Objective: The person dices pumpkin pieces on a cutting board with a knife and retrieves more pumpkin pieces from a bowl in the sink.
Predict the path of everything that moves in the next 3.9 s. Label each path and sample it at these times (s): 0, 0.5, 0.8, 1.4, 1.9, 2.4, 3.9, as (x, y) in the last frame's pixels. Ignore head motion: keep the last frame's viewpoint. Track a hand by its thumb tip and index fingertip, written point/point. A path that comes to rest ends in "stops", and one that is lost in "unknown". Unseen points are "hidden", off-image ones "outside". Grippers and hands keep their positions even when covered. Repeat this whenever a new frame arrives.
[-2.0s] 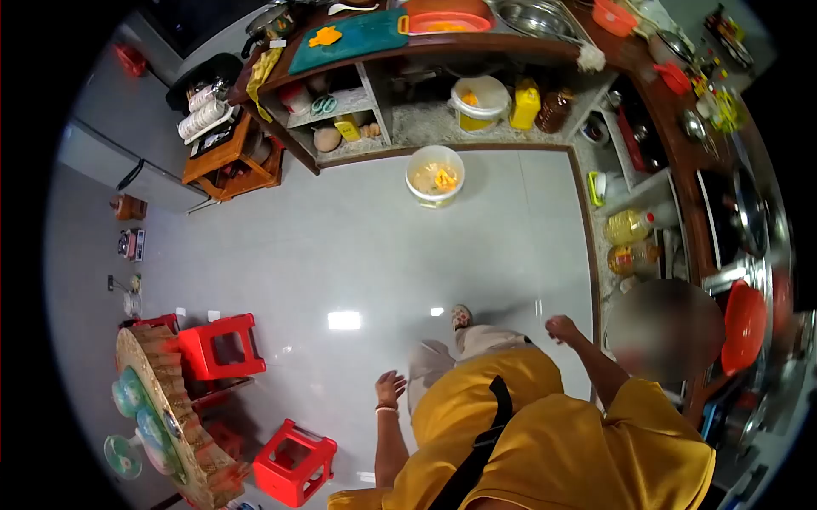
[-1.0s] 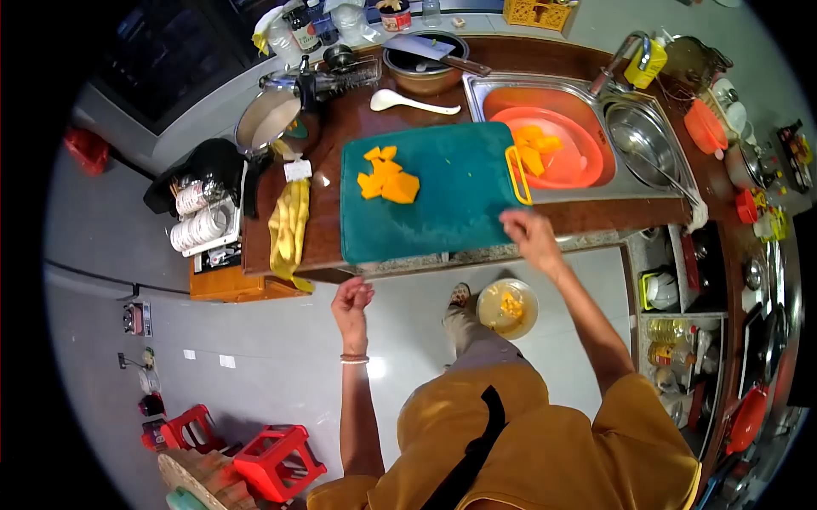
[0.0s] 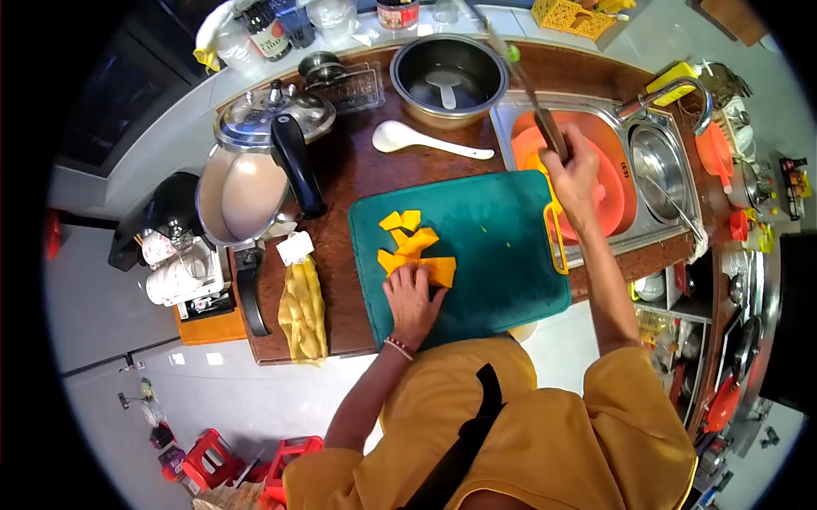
steel cleaver with dark handle: (513, 64) (491, 195) (517, 225) (521, 252) (513, 268) (496, 260) (490, 238)
angular pumpkin slab: (439, 272) (452, 277) (459, 284) (450, 300) stops
pumpkin wedge: hidden (447, 262) (445, 261) (445, 261) (435, 276) (411, 310) (425, 310)
narrow pumpkin chunk: (419, 241) (419, 241) (419, 241) (419, 241) (419, 241) (419, 241) (455, 236)
left hand: (441, 290)/(425, 265) (447, 290)/(444, 270) (458, 295)/(455, 279) (445, 289)/(432, 271) (432, 278)/(431, 263) (399, 295)/(386, 277) (461, 245)/(456, 230)
right hand: (546, 150)/(546, 136) (505, 281)/(510, 276) (517, 304)/(521, 301) (520, 323)/(524, 322) (518, 331)/(521, 327) (510, 315)/(508, 321) (513, 285)/(516, 278)

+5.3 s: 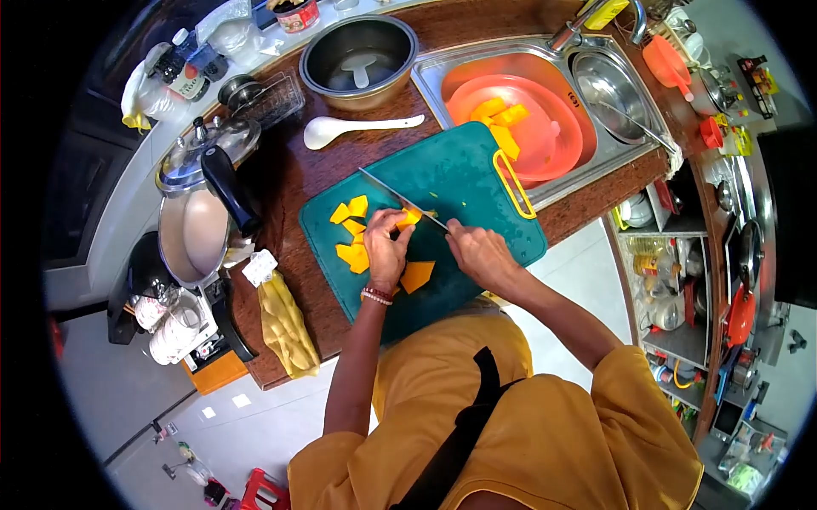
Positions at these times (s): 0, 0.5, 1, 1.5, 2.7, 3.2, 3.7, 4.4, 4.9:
steel cleaver with dark handle: (403, 200) (387, 183) (392, 195) (390, 193) (386, 188) (385, 194) (386, 224) (453, 226) (516, 217)
narrow pumpkin chunk: (408, 218) (407, 217) (407, 220) (405, 220) hidden (393, 207) hidden hidden hidden
left hand: (411, 225)/(407, 216) (411, 225)/(404, 218) (412, 228)/(405, 219) (408, 228)/(403, 222) (401, 231)/(393, 211) (385, 215)/(381, 206) (410, 232)/(416, 223) (370, 211)/(371, 201) (423, 210)/(427, 206)
right hand: (454, 237)/(456, 231) (429, 215)/(435, 213) (440, 235)/(445, 230) (437, 231)/(443, 227) (440, 237)/(442, 226) (432, 243)/(438, 228) (428, 260)/(433, 247) (498, 269)/(505, 259) (535, 273)/(537, 269)

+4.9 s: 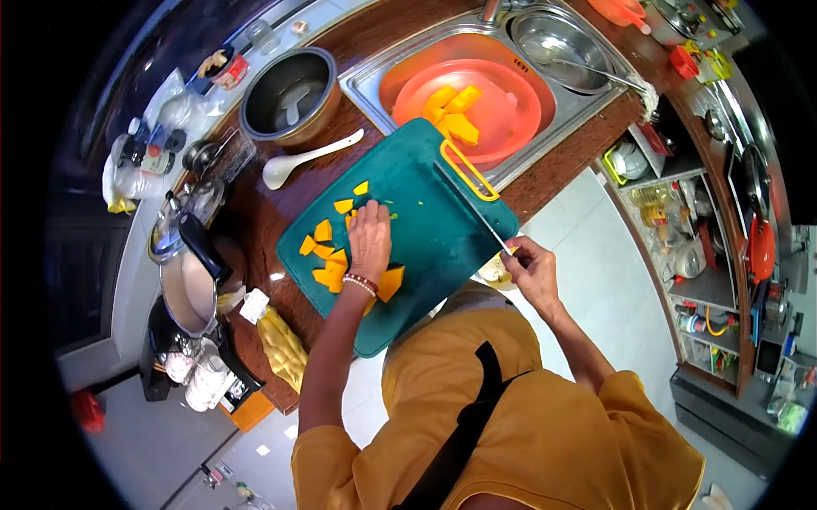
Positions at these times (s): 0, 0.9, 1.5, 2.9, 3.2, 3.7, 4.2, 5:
steel cleaver with dark handle: (470, 204) (425, 225) (378, 257) (358, 245) (365, 255) (370, 263) stops
angular pumpkin slab: (391, 282) (389, 282) (387, 260) (382, 260) (382, 268) (380, 272) stops
left hand: (380, 220)/(383, 215) (394, 295)/(381, 275) (386, 271)/(379, 262) (388, 270)/(374, 264) (385, 274)/(376, 267) stops
right hand: (503, 256)/(505, 252) (470, 267)/(472, 266) (447, 276)/(441, 268) (409, 268)/(419, 260) (419, 282)/(426, 277) (429, 288)/(430, 283) (435, 293)/(432, 285) (440, 291)/(437, 283)

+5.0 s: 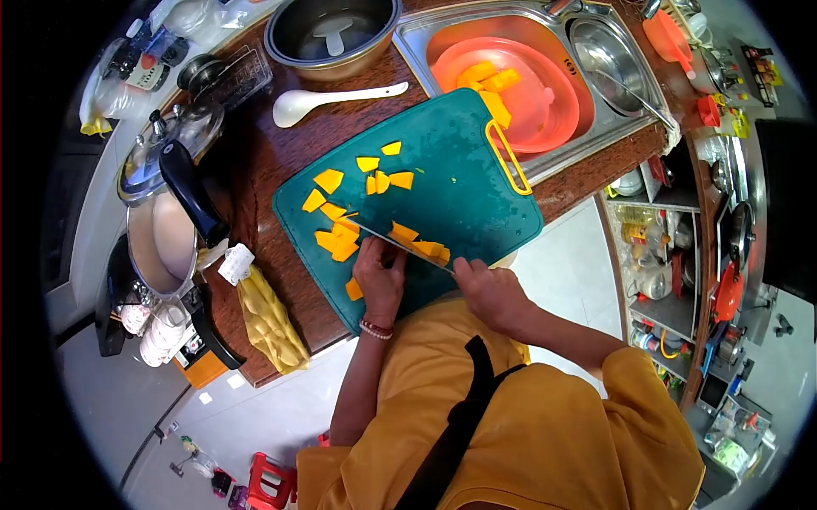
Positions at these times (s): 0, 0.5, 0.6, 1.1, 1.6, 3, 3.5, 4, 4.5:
steel cleaver with dark handle: (397, 242) (397, 207) (393, 220) (371, 223) (377, 216) (504, 188) (494, 194) (492, 189) (418, 242)
bunch of diced pumpkin: (334, 219) (334, 219) (334, 219) (334, 219) (395, 192) (378, 197) (395, 198) (421, 185) (418, 184)
left hand: (401, 249)/(393, 241) (397, 251)/(395, 239) (404, 251)/(402, 238) (403, 254)/(397, 233) (377, 251)/(372, 236) (368, 217)/(355, 160) (347, 270)/(320, 217) (413, 205)/(391, 168) (374, 292)/(360, 269)
right hand: (468, 282)/(467, 273) (451, 253)/(461, 248) (453, 261)/(461, 255) (433, 252)/(436, 249) (444, 248)/(447, 233) (518, 247)/(525, 247) (516, 254)/(521, 252) (514, 251)/(521, 251) (470, 286)/(468, 278)

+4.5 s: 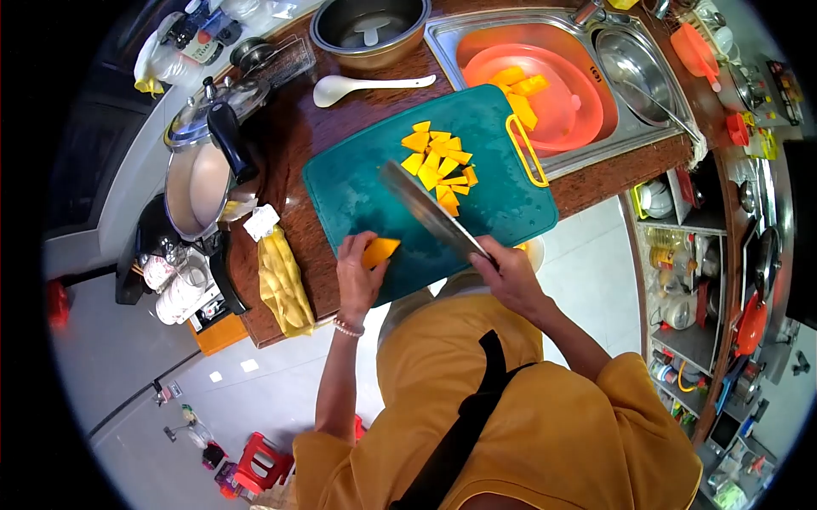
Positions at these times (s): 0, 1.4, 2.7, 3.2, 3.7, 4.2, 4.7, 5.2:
steel cleaver with dark handle: (428, 209) (375, 192) (375, 193) (375, 182) (351, 194) (375, 195) (364, 185) (404, 157)
pumpkin wedge: (379, 251) (390, 224) (394, 218) (390, 221) (379, 217) (387, 215) (385, 215) hidden
left hand: (385, 263)/(374, 237) (399, 237)/(387, 224) (403, 225)/(394, 214) (402, 229)/(388, 214) (397, 230)/(389, 220) (399, 224)/(390, 214) (398, 221)/(391, 213) (419, 188)/(413, 178)
right hand: (474, 257)/(472, 250) (425, 235)/(433, 228) (429, 235)/(431, 227) (422, 220)/(435, 215) (401, 226)/(407, 223) (424, 232)/(435, 228) (409, 219)/(419, 217) (445, 201)/(456, 201)

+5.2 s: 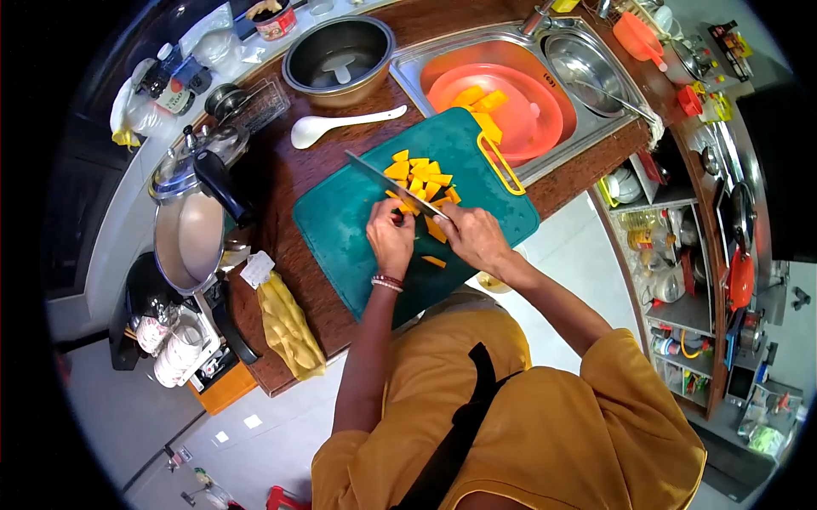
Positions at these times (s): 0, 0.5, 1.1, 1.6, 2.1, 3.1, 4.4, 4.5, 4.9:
steel cleaver with dark handle: (393, 186) (384, 204) (399, 235) (468, 226) (555, 168) (600, 189) (433, 221) (431, 218) (415, 235)
large pumpkin chunk: hidden hidden hidden (486, 127) (486, 127) (516, 108) (348, 257) (374, 252) (384, 253)
left hand: (408, 214)/(402, 205) (418, 237)/(431, 221) (389, 209)/(404, 198) (354, 198)/(358, 170) (442, 110)/(450, 98) (532, 99)/(522, 105) (359, 268)/(334, 244) (384, 267)/(363, 236) (392, 272)/(375, 247)
right hand: (438, 221)/(447, 219) (441, 245)/(446, 228) (438, 274)/(442, 261) (521, 262)/(528, 249) (585, 212)/(596, 211) (611, 227)/(616, 229) (482, 249)/(478, 243) (481, 253)/(477, 245) (471, 271)/(468, 261)

